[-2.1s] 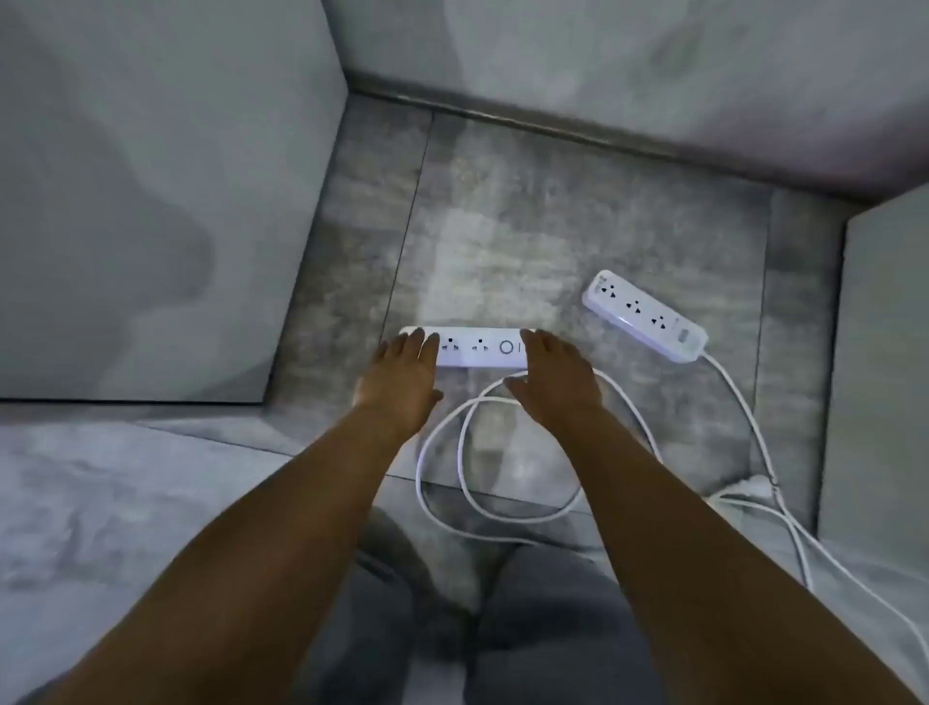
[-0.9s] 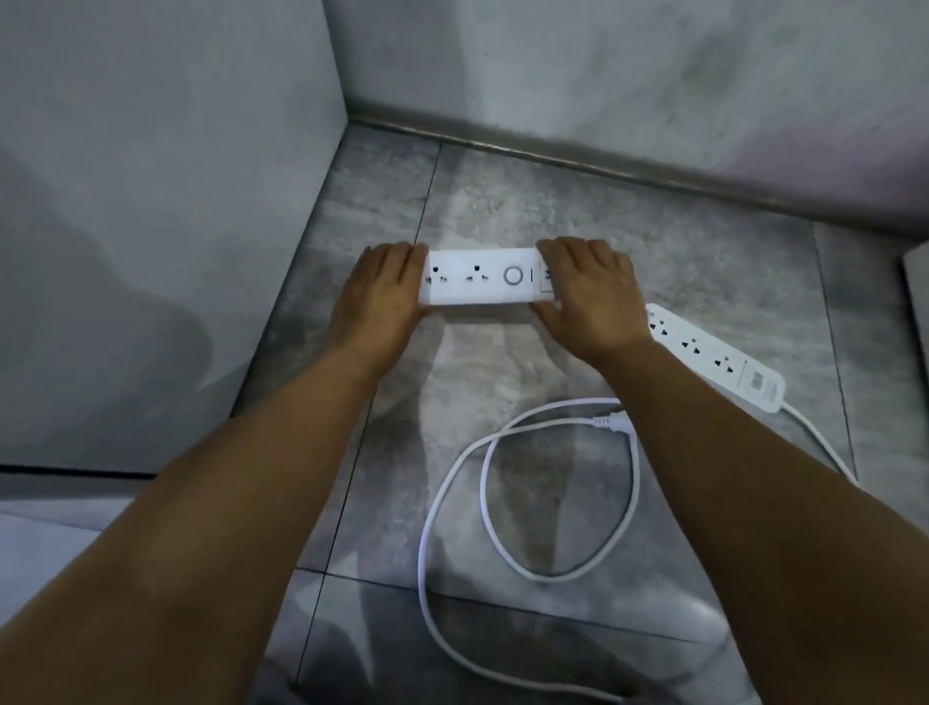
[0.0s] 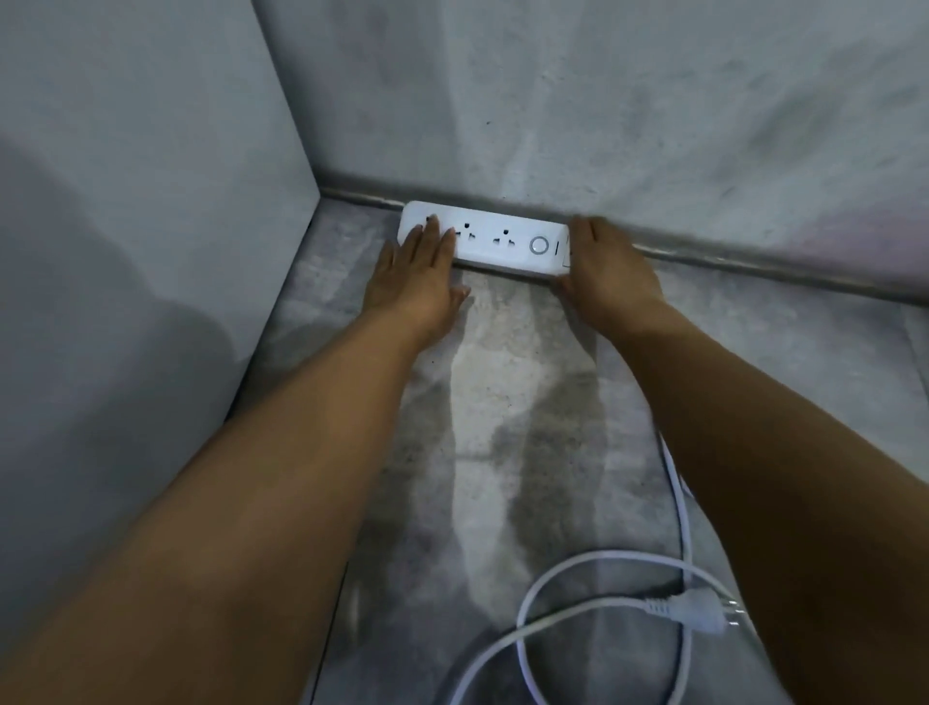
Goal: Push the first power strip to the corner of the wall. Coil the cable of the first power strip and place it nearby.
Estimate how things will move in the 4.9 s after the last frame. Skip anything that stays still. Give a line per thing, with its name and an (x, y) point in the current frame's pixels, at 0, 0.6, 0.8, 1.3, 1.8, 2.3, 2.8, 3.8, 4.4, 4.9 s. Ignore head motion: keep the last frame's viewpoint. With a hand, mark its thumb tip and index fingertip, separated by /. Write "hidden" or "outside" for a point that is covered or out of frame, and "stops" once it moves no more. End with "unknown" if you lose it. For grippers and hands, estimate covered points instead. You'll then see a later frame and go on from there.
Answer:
white cable with plug: (595, 611) (595, 611) (595, 611) (570, 578) (574, 618) (589, 589) (564, 601) (555, 596) (567, 612) (572, 642)
left hand: (463, 281)/(446, 222) (473, 262)/(449, 208) (489, 278)/(467, 217) (526, 479)/(498, 430) (497, 557)/(463, 568) (489, 522)/(519, 544) (474, 467)/(506, 501) (502, 477)/(532, 525) (537, 499)/(562, 533) (548, 496)/(575, 529)
right hand: (561, 280)/(577, 232) (568, 296)/(568, 228) (572, 323)/(583, 260) (593, 547)/(596, 516) (616, 537)/(615, 522) (659, 495)/(667, 505) (550, 533)/(562, 563) (623, 498)/(619, 486) (674, 490)/(647, 533) (633, 492)/(601, 535)

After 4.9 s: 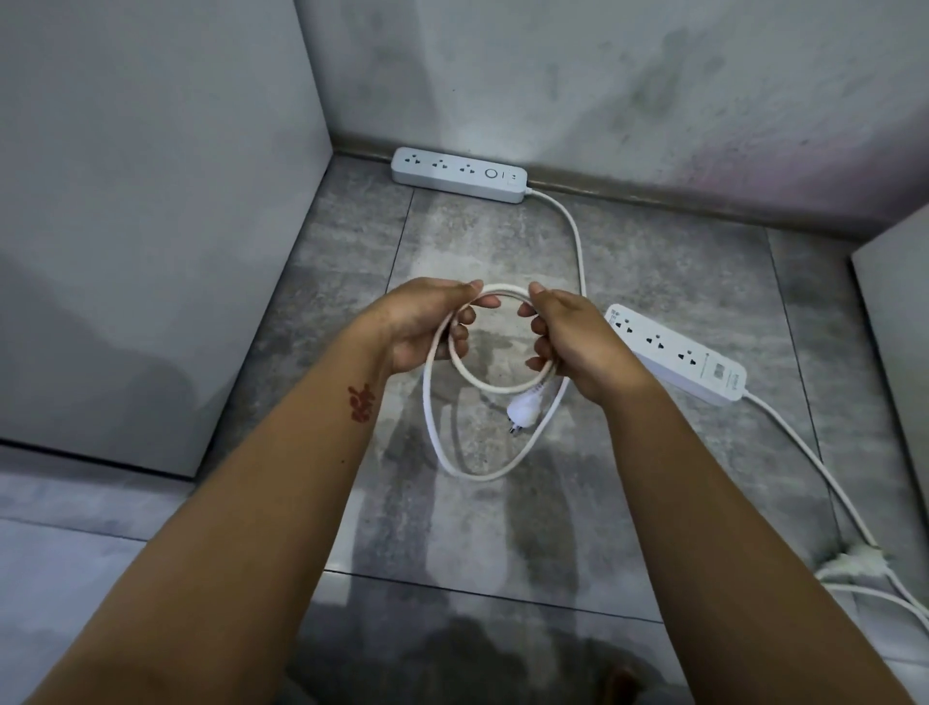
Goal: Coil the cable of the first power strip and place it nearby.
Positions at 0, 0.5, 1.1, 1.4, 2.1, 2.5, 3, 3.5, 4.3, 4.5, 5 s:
white cable with plug: (496, 363) (536, 309) (487, 301) (488, 334) (516, 330) (528, 302) (508, 334) (508, 320) (507, 323) (501, 335) (506, 318)
left hand: (482, 284)/(500, 308) (477, 306)/(510, 351) (423, 272)/(464, 291) (451, 268)/(470, 291) (479, 247)/(508, 300) (492, 264)/(521, 293) (503, 277)/(510, 311) (494, 253)/(510, 299) (480, 257)/(472, 290) (490, 272)/(475, 301) (466, 255)/(469, 292)
right hand: (532, 281)/(516, 312) (627, 266)/(596, 273) (521, 316)/(496, 326) (520, 292)/(537, 301) (556, 256)/(563, 274) (597, 260)/(594, 287) (559, 256)/(554, 277) (528, 271)/(539, 301) (561, 281)/(541, 323) (568, 286)/(578, 327) (549, 301)/(530, 297)

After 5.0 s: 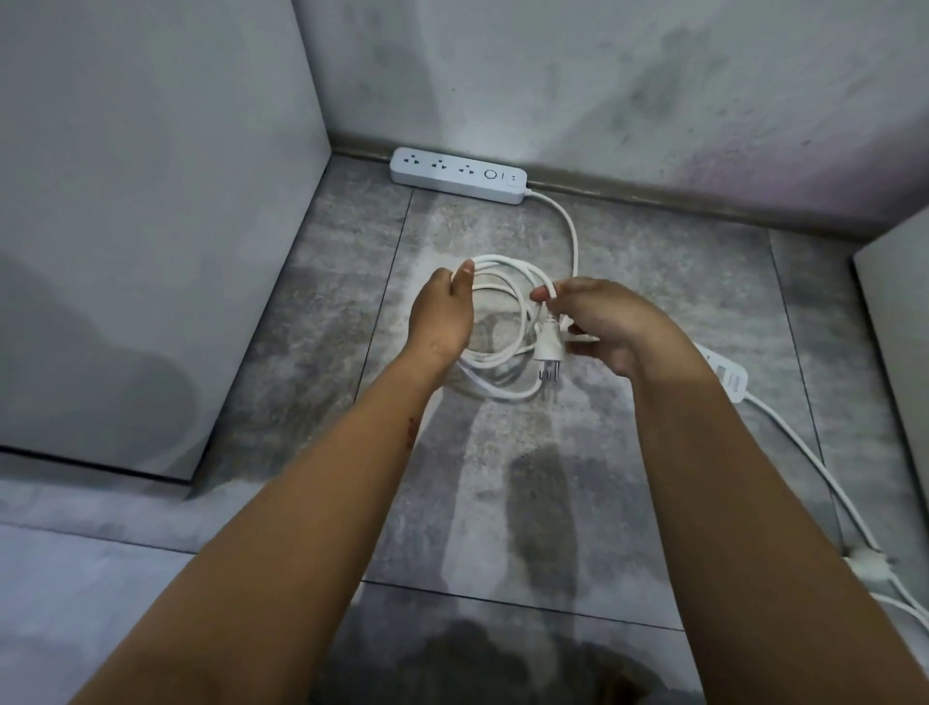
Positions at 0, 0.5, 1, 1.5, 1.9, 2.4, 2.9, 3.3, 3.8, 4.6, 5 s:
white cable with plug: (505, 320) (509, 312) (515, 304) (507, 314) (497, 334) (529, 288) (537, 290) (535, 282) (497, 287) (513, 286) (518, 270)
left hand: (465, 256)/(467, 293) (467, 259)/(477, 294) (477, 248)/(488, 281) (473, 257)/(480, 278) (496, 268)/(478, 275) (462, 270)/(487, 297) (459, 279)/(471, 298) (478, 282)/(513, 307) (451, 253)/(453, 270) (475, 231)/(509, 277) (484, 227)/(483, 261)
right hand: (548, 302)/(529, 298) (534, 282)/(540, 285) (537, 287)/(556, 285) (533, 318)/(527, 301) (522, 255)/(507, 299) (599, 233)/(574, 270) (615, 251)/(583, 277) (609, 262)/(573, 283) (551, 294)/(533, 299) (557, 207)/(567, 254) (570, 233)/(564, 254)

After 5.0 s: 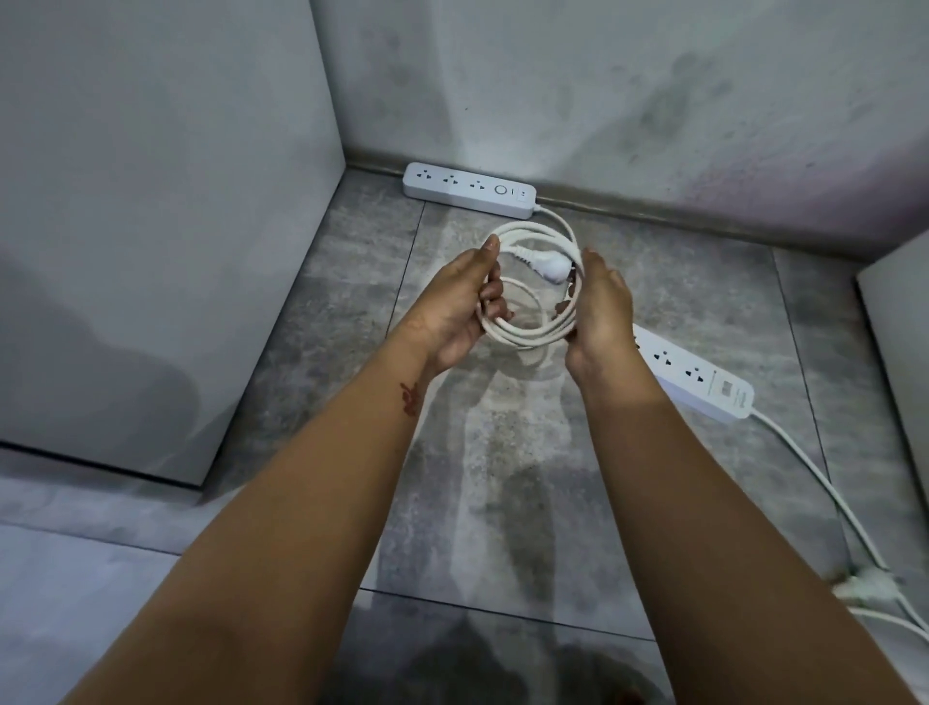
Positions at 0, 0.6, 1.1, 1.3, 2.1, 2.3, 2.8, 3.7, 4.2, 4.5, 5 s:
white cable with plug: (530, 285) (525, 315) (524, 318) (528, 322) (539, 324) (532, 317) (546, 277) (540, 305) (547, 278) (554, 266) (551, 277)
left hand: (498, 242)/(496, 275) (512, 233)/(538, 287) (530, 251)/(519, 290) (525, 235)/(537, 284) (530, 265)/(540, 288) (532, 250)/(544, 274) (496, 251)/(532, 290) (519, 210)/(554, 284) (509, 225)/(544, 265) (508, 217)/(536, 258) (540, 213)/(549, 258)
right hand: (582, 249)/(575, 270) (563, 236)/(562, 287) (568, 232)/(557, 270) (534, 232)/(536, 282) (565, 235)/(555, 276) (563, 234)/(559, 281) (607, 251)/(584, 271) (565, 275)/(549, 265) (573, 288)/(586, 264) (567, 280)/(573, 269) (555, 252)/(568, 241)

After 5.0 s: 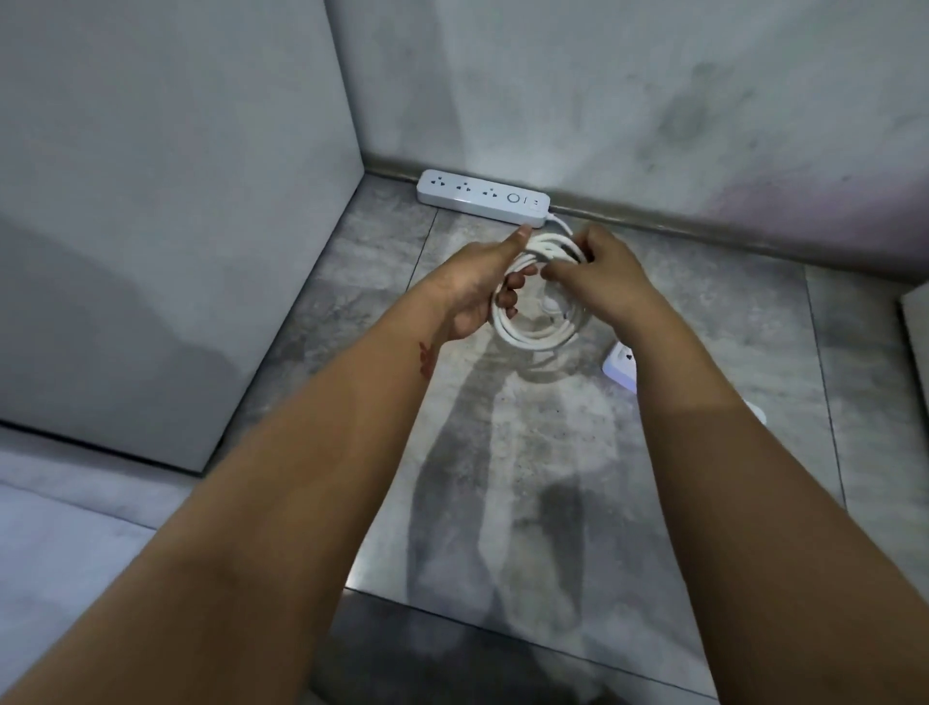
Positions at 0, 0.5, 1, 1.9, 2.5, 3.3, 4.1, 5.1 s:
white cable with plug: (540, 291) (552, 286) (536, 284) (548, 232) (537, 257) (550, 241) (555, 231) (573, 228)
left hand: (529, 226)/(537, 271) (515, 234)/(538, 288) (520, 222)/(527, 245) (483, 211)/(540, 250) (538, 200)/(534, 233) (526, 189)/(549, 231) (551, 187)/(557, 204) (492, 213)/(485, 191)
right hand: (546, 265)/(558, 255) (574, 267)/(577, 260) (553, 257)/(548, 246) (576, 269)/(574, 247) (557, 248)/(576, 198) (582, 243)/(576, 254) (553, 231)/(573, 182) (585, 210)/(617, 219)

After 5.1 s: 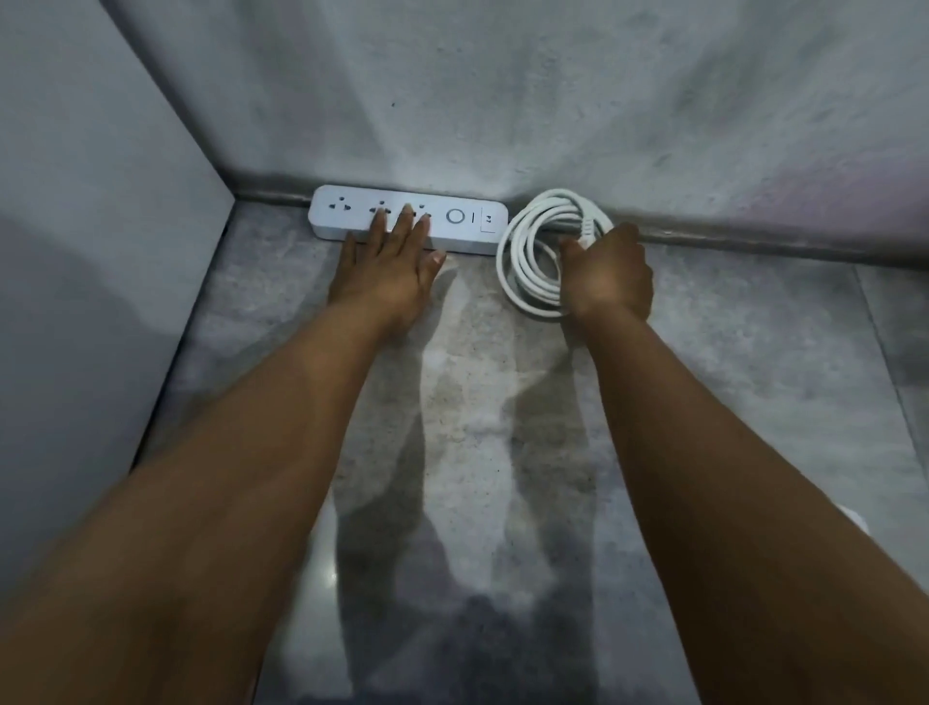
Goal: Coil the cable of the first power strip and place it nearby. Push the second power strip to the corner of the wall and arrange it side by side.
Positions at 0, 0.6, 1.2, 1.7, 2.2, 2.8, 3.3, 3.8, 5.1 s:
white cable with plug: (553, 253) (540, 251) stops
white power strip with barcode label: (853, 519) (853, 519) (853, 519) (853, 519) (853, 519) (746, 503) (741, 496) (759, 447) (680, 241)
left hand: (434, 250)/(420, 212) (432, 254)/(419, 213) (432, 255)/(418, 213) (435, 257)/(417, 213) (465, 288)/(444, 231) (666, 510)/(653, 399) (681, 500)/(695, 422) (672, 475)/(683, 401) (654, 303)/(642, 237)
right hand: (571, 232)/(615, 236) (550, 235)/(596, 219) (480, 281)/(531, 216) (501, 279)/(542, 215) (583, 358)/(620, 311) (731, 529)/(794, 435) (802, 564)/(834, 486) (845, 509)/(866, 433) (747, 279)/(750, 224)

